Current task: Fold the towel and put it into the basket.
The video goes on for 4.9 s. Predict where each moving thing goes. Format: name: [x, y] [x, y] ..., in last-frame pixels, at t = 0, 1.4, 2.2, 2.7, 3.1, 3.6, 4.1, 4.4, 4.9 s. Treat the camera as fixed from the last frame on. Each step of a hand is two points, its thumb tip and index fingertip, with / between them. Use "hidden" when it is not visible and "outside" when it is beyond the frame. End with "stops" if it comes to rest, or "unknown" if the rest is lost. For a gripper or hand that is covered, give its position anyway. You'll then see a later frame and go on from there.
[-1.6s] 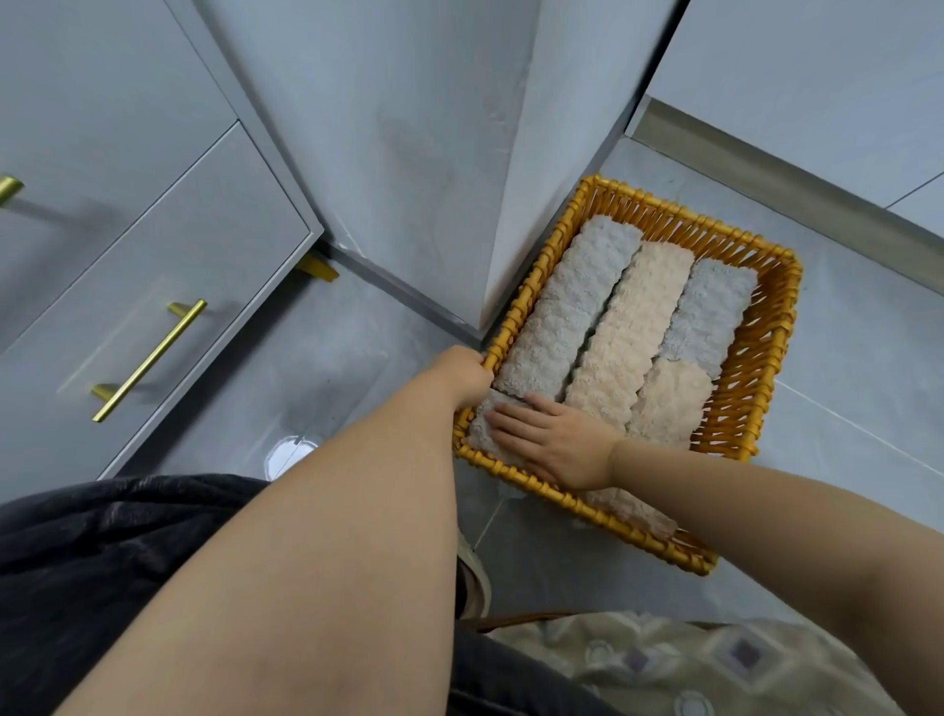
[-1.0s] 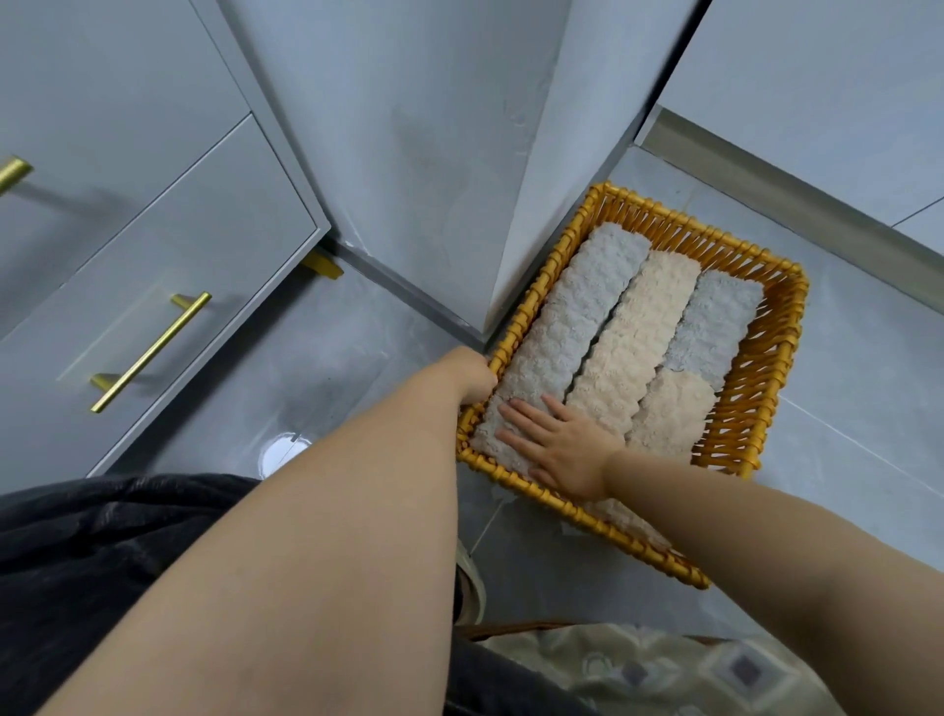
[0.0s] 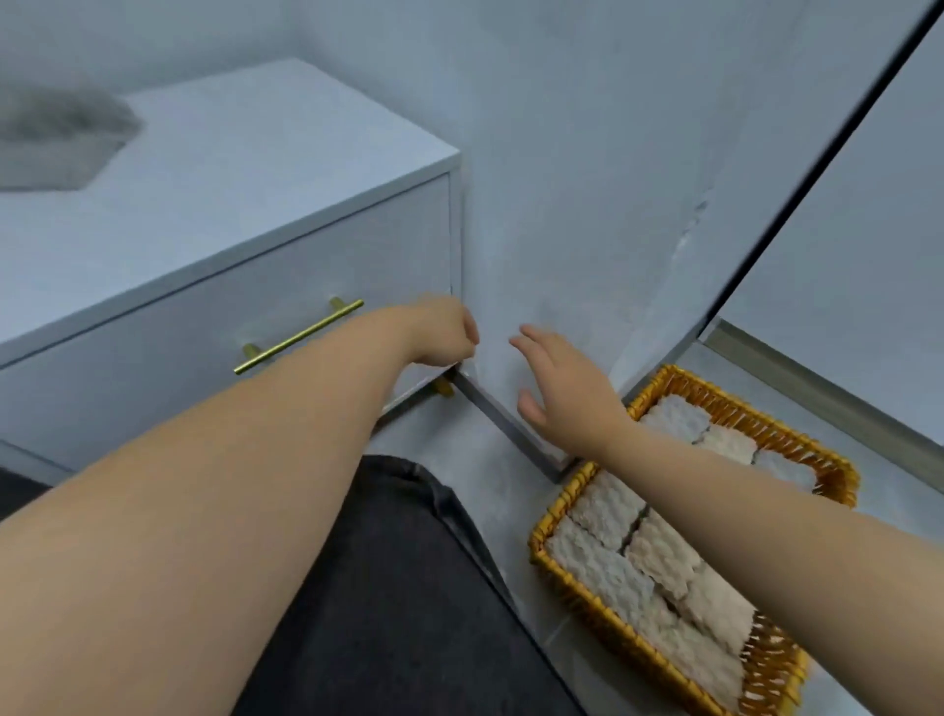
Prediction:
grey textured towel: [52, 136] outside outside [6, 90] [26, 84] [172, 187] [181, 200] [169, 188] [166, 169]
left hand: [467, 345]/[476, 350] [125, 182]/[132, 191] [131, 205]/[128, 216] [101, 207]/[68, 185] outside outside [117, 212]/[111, 165] [105, 149]/[104, 170] [50, 139]/[27, 83]
right hand: [522, 390]/[517, 340] [227, 166]/[236, 136] [176, 203]/[164, 186] [167, 52]/[204, 94] outside [285, 27]/outside [291, 108]/[285, 128] [234, 182]/[281, 189] [283, 162]/[287, 105]

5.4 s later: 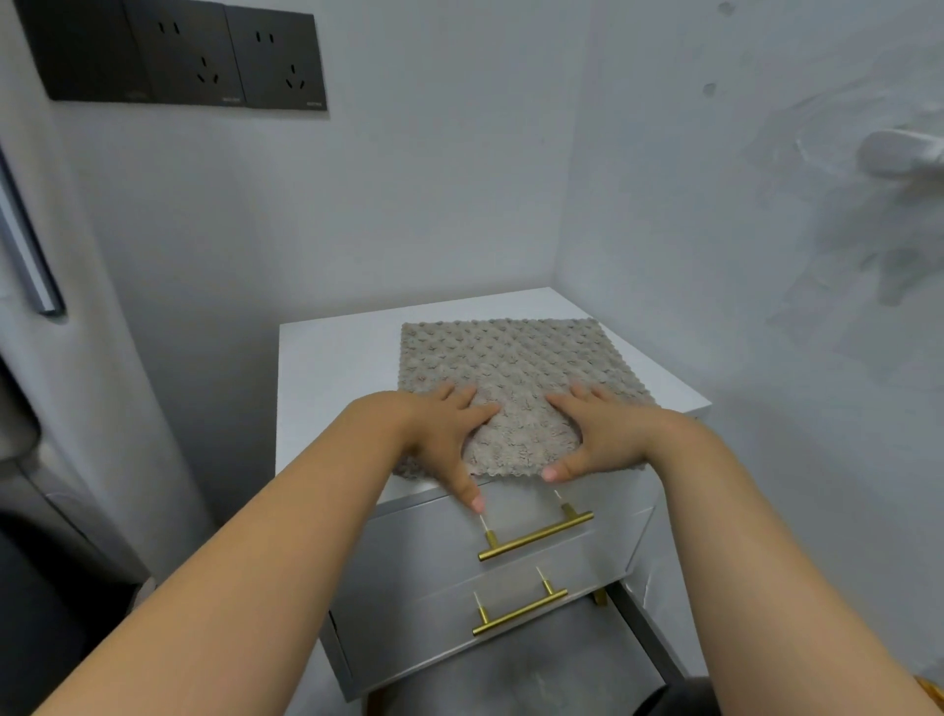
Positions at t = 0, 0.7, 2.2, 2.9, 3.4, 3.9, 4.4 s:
grey textured towel: [516, 387] [510, 372] [503, 407] [519, 448] [528, 426] [520, 416] [512, 405]
left hand: [478, 503]/[497, 394] [427, 390]/[424, 392] [469, 385]/[458, 364] [496, 382]/[490, 346] [502, 329]/[462, 292] [490, 326]/[457, 292] [473, 317]/[476, 319]
right hand: [537, 473]/[545, 382] [640, 400]/[627, 402] [541, 374]/[572, 376] [564, 351]/[584, 357] [533, 326]/[550, 302] [528, 318]/[527, 296] [533, 311]/[527, 305]

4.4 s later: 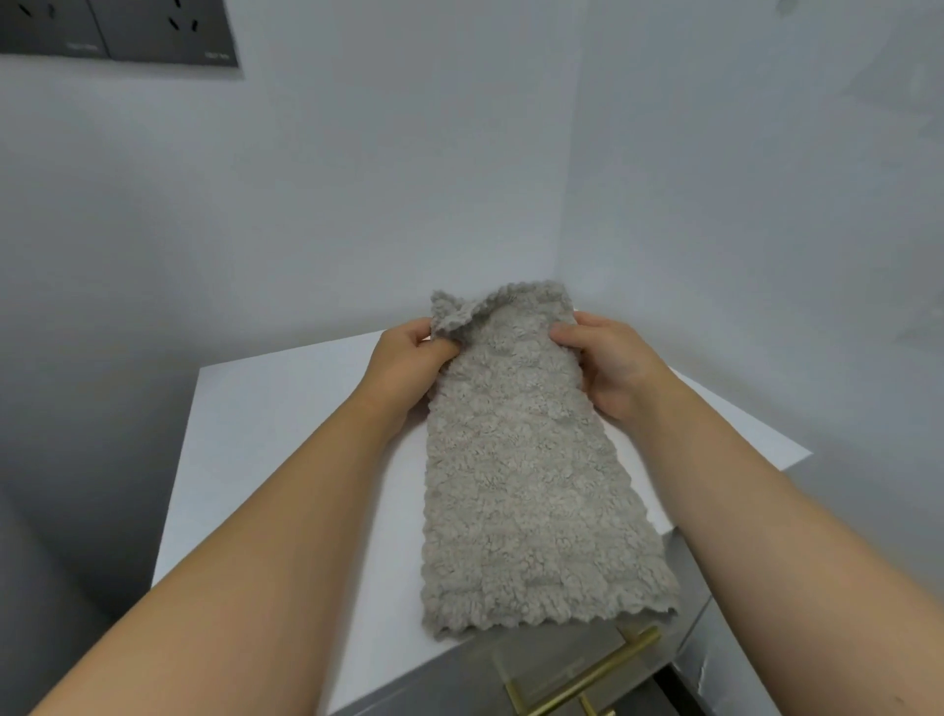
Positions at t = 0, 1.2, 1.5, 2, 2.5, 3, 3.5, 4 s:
grey textured towel: [524, 465] [529, 479] [530, 489] [526, 494] [514, 436] [511, 447] stops
left hand: [462, 345]/[466, 348] [437, 371]/[449, 364] [467, 347]/[442, 393] [469, 399]/[448, 383] [446, 367]/[450, 350] [422, 405]/[435, 388] [455, 402]/[431, 429] [466, 430]/[449, 381]
right hand: [543, 333]/[535, 326] [555, 362]/[552, 359] [563, 355]/[561, 391] [527, 383]/[545, 353] [543, 366]/[557, 350] [552, 394]/[564, 373] [553, 407]/[566, 422] [552, 430]/[556, 369]

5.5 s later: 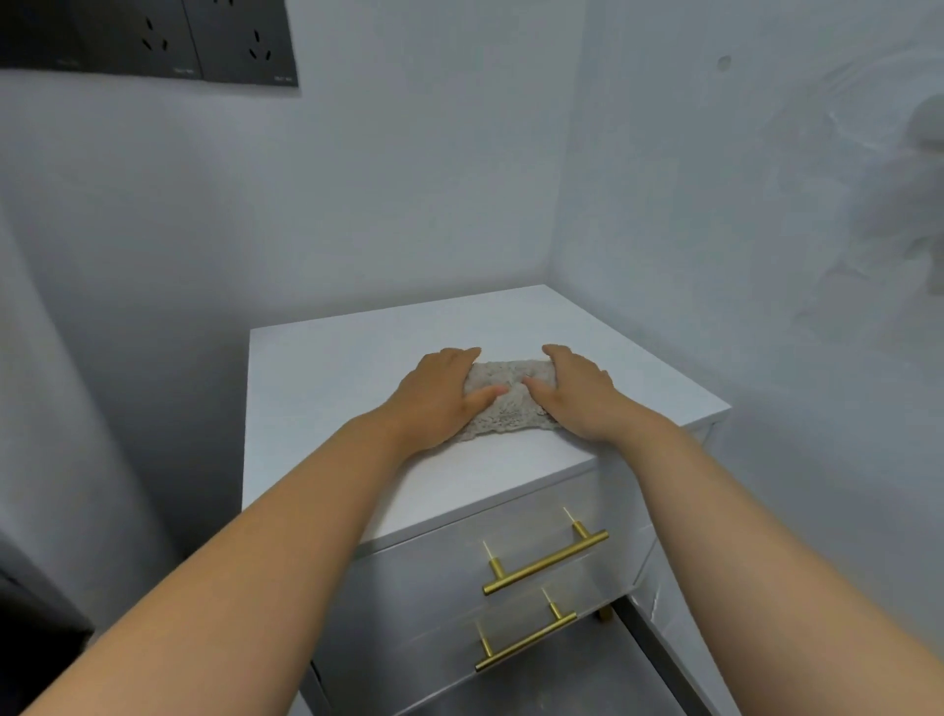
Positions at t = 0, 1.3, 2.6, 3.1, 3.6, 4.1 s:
grey textured towel: [510, 396] [909, 689] outside outside outside outside
left hand: [500, 384]/[483, 358] [854, 680]/[835, 691] outside outside outside outside
right hand: [524, 375]/[540, 350] [927, 635]/[891, 605] outside outside outside outside

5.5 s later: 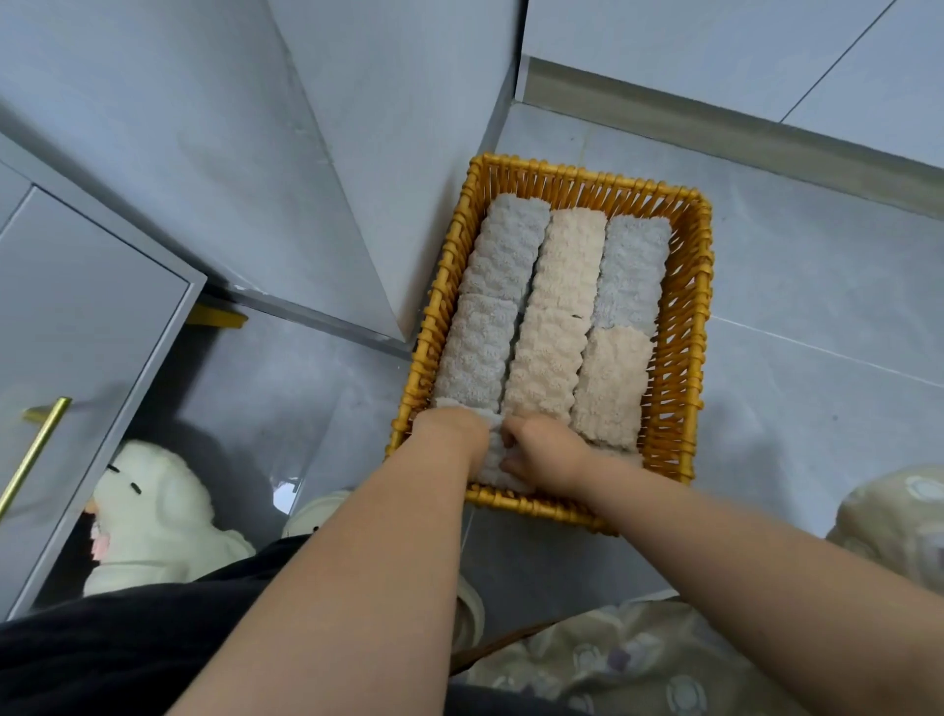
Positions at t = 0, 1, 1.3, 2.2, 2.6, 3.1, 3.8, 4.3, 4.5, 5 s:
grey textured towel: [491, 447] [516, 459] [513, 465] stops
beige textured towel: [617, 459] [617, 459] [589, 481] [609, 402] [590, 384] [549, 375] [585, 389] [610, 450] [606, 464] [599, 479]
left hand: [464, 446]/[466, 436] [506, 445]/[486, 433] [484, 437]/[474, 441] [545, 320]/[548, 352] [556, 354]/[528, 346] [552, 331]/[511, 331] [544, 327]/[529, 334] [530, 443]/[516, 446] [513, 447]/[513, 446] [496, 446]/[508, 428]
right hand: [500, 459]/[505, 437] [558, 437]/[565, 446] [555, 472]/[575, 455] [576, 410]/[564, 379] [564, 375]/[561, 371] [572, 379]/[554, 350] [553, 375]/[563, 368] [593, 436]/[582, 428] [588, 443]/[567, 434] [590, 440]/[583, 436]

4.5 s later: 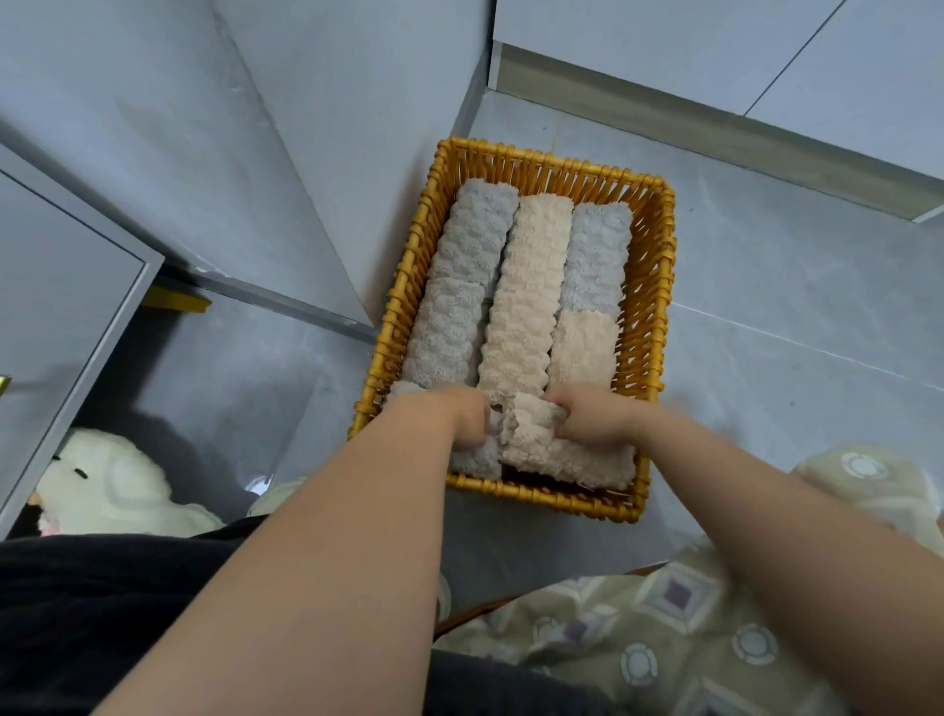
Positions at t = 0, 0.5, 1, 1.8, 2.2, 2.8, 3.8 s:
grey textured towel: [469, 452] [469, 452] [478, 437] [459, 431] [472, 437] stops
beige textured towel: [566, 444] [560, 459] [542, 452] [558, 444] stops
left hand: [477, 430]/[478, 430] [460, 429]/[474, 412] [473, 433]/[457, 417] [427, 435]/[423, 433] [474, 329]/[473, 328] [460, 329]/[467, 288] [505, 372]/[525, 318]
right hand: [553, 426]/[532, 418] [555, 423]/[549, 419] [561, 463]/[558, 457] [476, 452]/[504, 457] [551, 277]/[547, 291] [548, 248]/[547, 226] [574, 291]/[581, 242]

